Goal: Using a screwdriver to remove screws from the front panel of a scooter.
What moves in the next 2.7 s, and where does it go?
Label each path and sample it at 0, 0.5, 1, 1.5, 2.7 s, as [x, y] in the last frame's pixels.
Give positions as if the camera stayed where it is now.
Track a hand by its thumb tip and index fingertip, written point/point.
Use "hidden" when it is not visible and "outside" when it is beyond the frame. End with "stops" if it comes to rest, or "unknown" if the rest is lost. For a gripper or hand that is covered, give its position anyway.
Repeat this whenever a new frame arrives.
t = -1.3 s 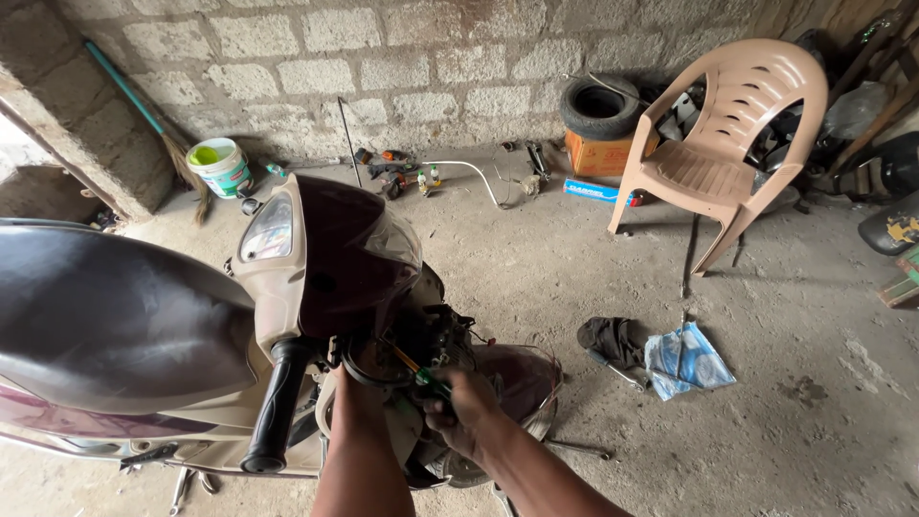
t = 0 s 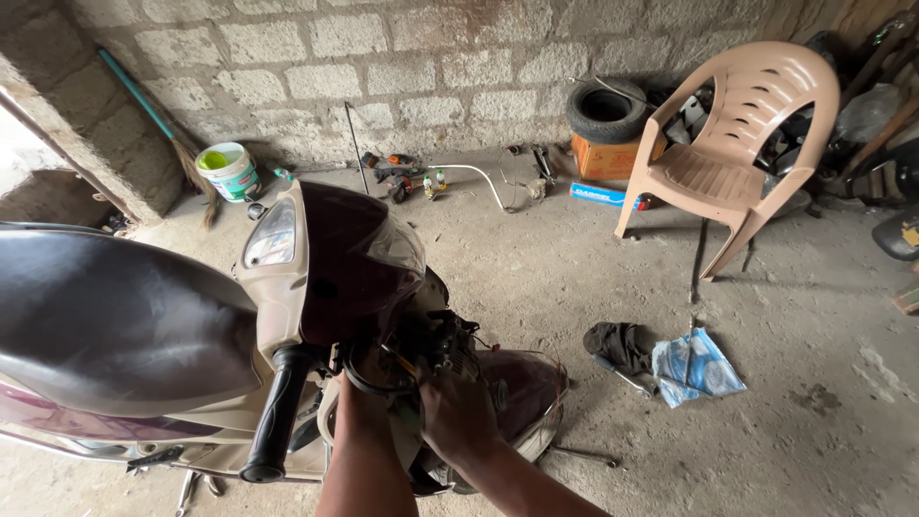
green and orange screwdriver: [408, 366] [457, 397] [444, 419] [407, 510] hidden
left hand: [372, 336]/[381, 339] [380, 352]/[391, 355] [407, 427]/[433, 437] [338, 449]/[371, 470] [305, 366]/[345, 350]
right hand: [437, 399]/[427, 363] [472, 432]/[473, 435] [469, 443]/[472, 423] [409, 421]/[414, 400] [413, 348]/[418, 344]

